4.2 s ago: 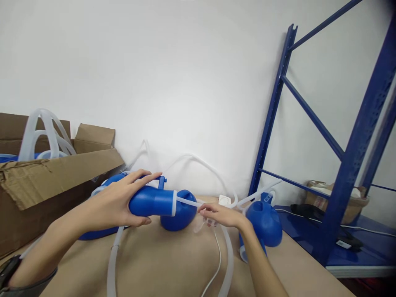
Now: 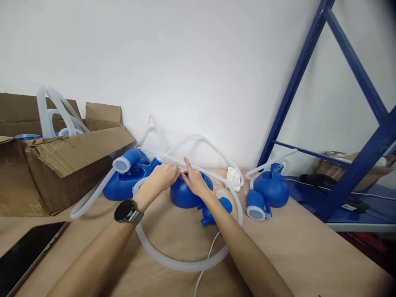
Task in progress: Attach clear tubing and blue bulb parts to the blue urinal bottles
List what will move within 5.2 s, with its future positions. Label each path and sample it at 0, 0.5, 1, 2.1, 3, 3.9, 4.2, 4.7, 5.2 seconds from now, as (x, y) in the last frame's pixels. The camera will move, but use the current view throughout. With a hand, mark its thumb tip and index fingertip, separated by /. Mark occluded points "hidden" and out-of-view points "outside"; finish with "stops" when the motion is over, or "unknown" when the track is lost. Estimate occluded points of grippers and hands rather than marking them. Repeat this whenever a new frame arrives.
blue urinal bottle: (190, 190) (194, 189) (193, 189) (195, 189) (192, 190) (189, 187) (201, 186) (236, 182) (320, 255)
white plastic ring: (170, 175) (170, 175) (170, 176) (176, 176) (172, 176) (167, 161) (165, 154) (154, 156) (178, 196)
left hand: (176, 171)/(174, 176) (159, 156)/(158, 165) (172, 164)/(168, 166) (180, 182)/(171, 181) (173, 183)/(166, 182) (175, 155)/(170, 160) (174, 148)/(172, 159) (161, 148)/(159, 155) (177, 201)/(185, 191)
right hand: (181, 172)/(181, 159) (182, 175)/(181, 175) (183, 175)/(181, 176) (185, 173)/(188, 174) (183, 174)/(185, 176) (184, 162)/(188, 164) (184, 163)/(197, 164) (221, 155)/(228, 155) (279, 215)/(269, 200)

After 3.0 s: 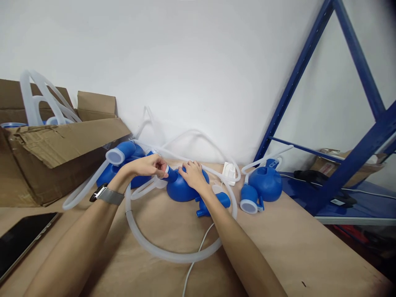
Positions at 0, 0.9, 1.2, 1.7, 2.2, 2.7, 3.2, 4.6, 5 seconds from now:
blue bulb receiver with hook: (213, 204) (213, 204) (213, 204) (213, 204) (213, 204) (213, 204) (212, 207) (212, 183) (194, 192)
blue urinal bottle: (187, 184) (184, 180) (196, 179) (230, 176) (306, 245) (302, 238) (305, 232) stops
white plastic ring: (167, 170) (162, 154) (160, 147) (149, 149) (173, 189) (166, 192) (165, 193) (189, 180) (175, 185)
left hand: (167, 177)/(160, 176) (169, 148)/(165, 153) (169, 140)/(167, 152) (156, 141)/(153, 148) (172, 194)/(180, 184) (162, 198)/(172, 190) (160, 199)/(171, 190) (198, 188)/(200, 181) (179, 179)/(179, 177)
right hand: (179, 168)/(181, 170) (179, 155)/(184, 158) (179, 156)/(192, 158) (216, 149)/(223, 150) (271, 208)/(262, 194) (288, 210)/(279, 202) (214, 195)/(209, 195) (221, 174)/(210, 171) (202, 178)/(192, 175)

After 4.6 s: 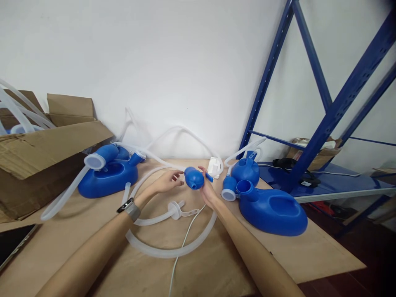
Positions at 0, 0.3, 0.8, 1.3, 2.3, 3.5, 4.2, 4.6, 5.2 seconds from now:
blue bulb receiver with hook: (194, 178) (177, 188) (179, 203) (176, 204) (172, 196) (166, 201) (174, 180) (171, 181) (171, 181)
blue urinal bottle: (272, 211) (272, 211) (272, 211) (272, 211) (272, 211) (272, 211) (272, 211) (272, 211) (257, 222)
white plastic ring: (176, 177) (161, 183) (160, 195) (155, 202) (152, 199) (149, 205) (150, 193) (151, 199) (178, 190)
left hand: (183, 184)/(186, 177) (162, 178)/(164, 176) (161, 197)/(167, 180) (161, 203)/(167, 191) (158, 190)/(162, 188) (166, 210)/(161, 183) (153, 192)/(154, 181) (152, 199)/(155, 194) (180, 194)/(181, 185)
right hand: (203, 169)/(194, 167) (184, 174)/(176, 172) (177, 185)/(173, 187) (175, 187)/(171, 186) unknown

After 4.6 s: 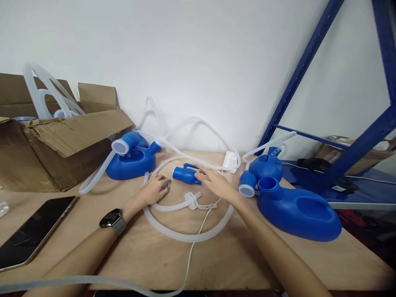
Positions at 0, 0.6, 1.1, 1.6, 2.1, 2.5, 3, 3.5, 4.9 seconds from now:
blue bulb receiver with hook: (186, 174) (186, 174) (186, 174) (186, 174) (186, 174) (186, 174) (186, 174) (186, 174) (189, 182)
blue urinal bottle: (299, 214) (282, 222) (266, 223) (266, 223) (265, 223) (270, 220) (282, 215) stops
white plastic ring: (168, 186) (198, 180) (233, 194) (234, 194) (234, 194) (234, 194) (247, 184) stops
translucent round lid: (218, 177) (218, 177) (218, 177) (218, 177) (218, 177) (218, 177) (218, 177) hidden (206, 175)
left hand: (169, 186)/(172, 182) (200, 184)/(201, 176) (240, 205)/(238, 188) (250, 199)/(241, 192) (261, 186)/(263, 191) (219, 172)/(219, 176) (149, 184)/(146, 186) (147, 179)/(148, 172) (182, 180)/(188, 173)
right hand: (197, 175)/(195, 166) (252, 208)/(253, 189) (229, 209)/(231, 191) (229, 209)/(231, 192) (230, 211)/(230, 190) (238, 207)/(239, 189) (216, 190)/(208, 185) (206, 182)/(207, 169) (210, 170)/(201, 165)

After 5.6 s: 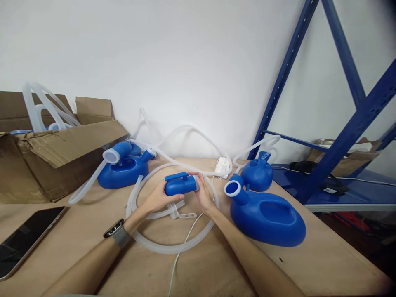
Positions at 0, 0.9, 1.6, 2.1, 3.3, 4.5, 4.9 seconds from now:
blue bulb receiver with hook: (180, 185) (177, 187) (178, 194) (177, 191) (176, 195) (161, 177) (173, 181)
translucent round lid: (197, 182) (193, 188) (193, 197) (191, 192) (192, 198) (175, 170) hidden
left hand: (184, 196)/(183, 174) (179, 193)/(180, 179) (175, 183)/(179, 178) (172, 181)/(175, 175) (174, 187)/(178, 180) (153, 168)/(155, 166) unknown
right hand: (197, 176)/(191, 174) (191, 177)/(189, 167) (194, 178)/(190, 183) (190, 180)/(186, 184) (187, 185)/(184, 191) (181, 189)/(178, 184) (178, 193)/(175, 191)

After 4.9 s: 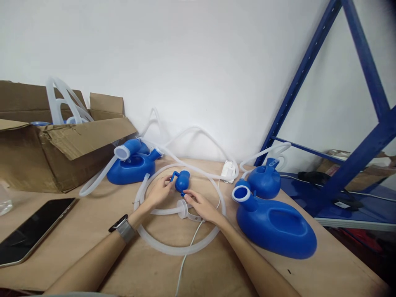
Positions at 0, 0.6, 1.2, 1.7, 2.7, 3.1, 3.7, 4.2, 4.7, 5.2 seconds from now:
blue urinal bottle: (276, 227) (276, 227) (274, 223) (261, 217) (253, 219) (251, 222) (250, 224) (250, 224) (248, 224) (246, 224)
clear corrugated tube with cap: (179, 251) (178, 250) (179, 250) (182, 250) (173, 254) (175, 252) (175, 249) (145, 230) (145, 225) (146, 228)
white plastic ring: (241, 194) (241, 194) (240, 191) (230, 187) (219, 190) (218, 193) hidden hidden hidden hidden
right hand: (185, 195)/(181, 191) (190, 189)/(188, 176) (252, 199)/(252, 195) (242, 194)/(242, 191) (242, 213)/(238, 191) (239, 218)/(236, 194) (237, 220)/(233, 196) (232, 202)/(235, 195) (230, 204)/(235, 196) (227, 202)/(235, 195)

